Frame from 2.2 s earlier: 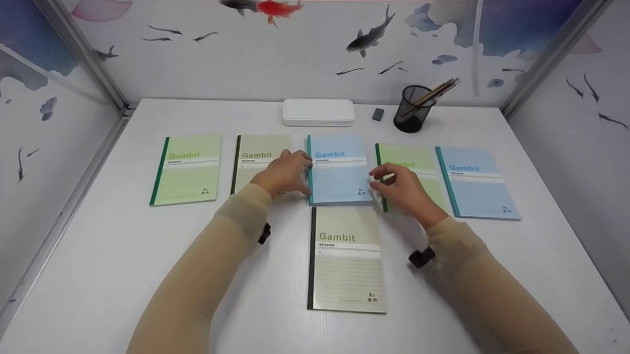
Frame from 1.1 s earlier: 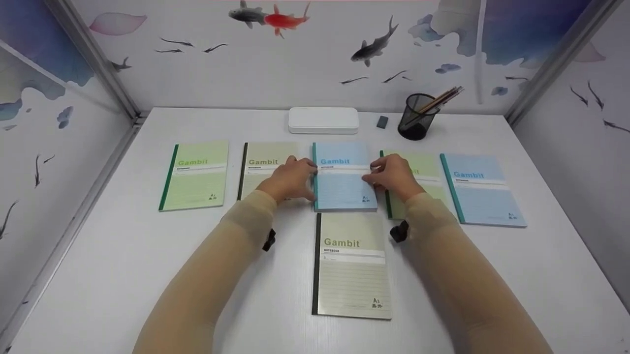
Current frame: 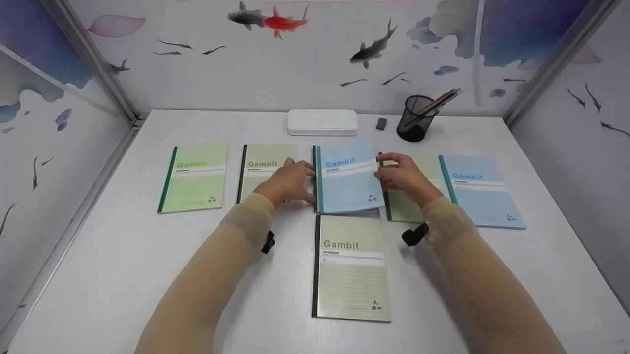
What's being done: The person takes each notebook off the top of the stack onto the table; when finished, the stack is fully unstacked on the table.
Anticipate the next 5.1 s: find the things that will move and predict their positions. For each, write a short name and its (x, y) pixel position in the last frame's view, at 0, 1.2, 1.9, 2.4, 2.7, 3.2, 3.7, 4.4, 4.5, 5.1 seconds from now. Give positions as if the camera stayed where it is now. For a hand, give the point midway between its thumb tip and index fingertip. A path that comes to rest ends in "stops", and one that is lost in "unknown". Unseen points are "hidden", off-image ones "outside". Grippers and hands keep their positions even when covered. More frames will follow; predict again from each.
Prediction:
blue Gambit notebook: (348, 175) (402, 204) (435, 246) (435, 270) (433, 274) stops
right hand: (379, 167) (433, 197) (464, 236) (466, 261) (464, 265) (457, 263) (436, 246) (387, 201) (381, 195) (370, 182)

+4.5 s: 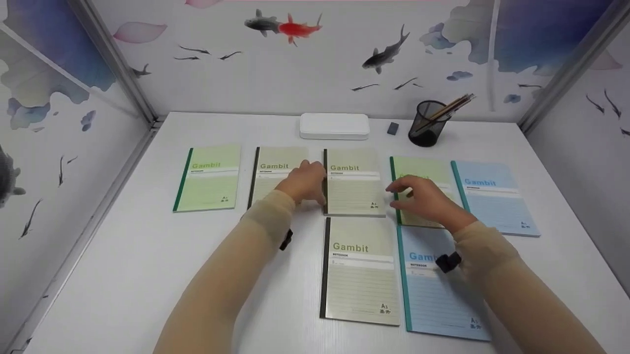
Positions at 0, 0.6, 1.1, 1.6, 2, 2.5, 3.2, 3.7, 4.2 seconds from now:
beige Gambit notebook: (353, 182) (353, 182) (353, 182) (353, 180) (354, 180) (356, 178) (354, 178) (337, 179) (311, 206)
left hand: (328, 194) (329, 193) (329, 191) (332, 188) (334, 185) (333, 178) (331, 177) (313, 182) (285, 208)
right hand: (391, 199) (381, 186) (381, 189) stops

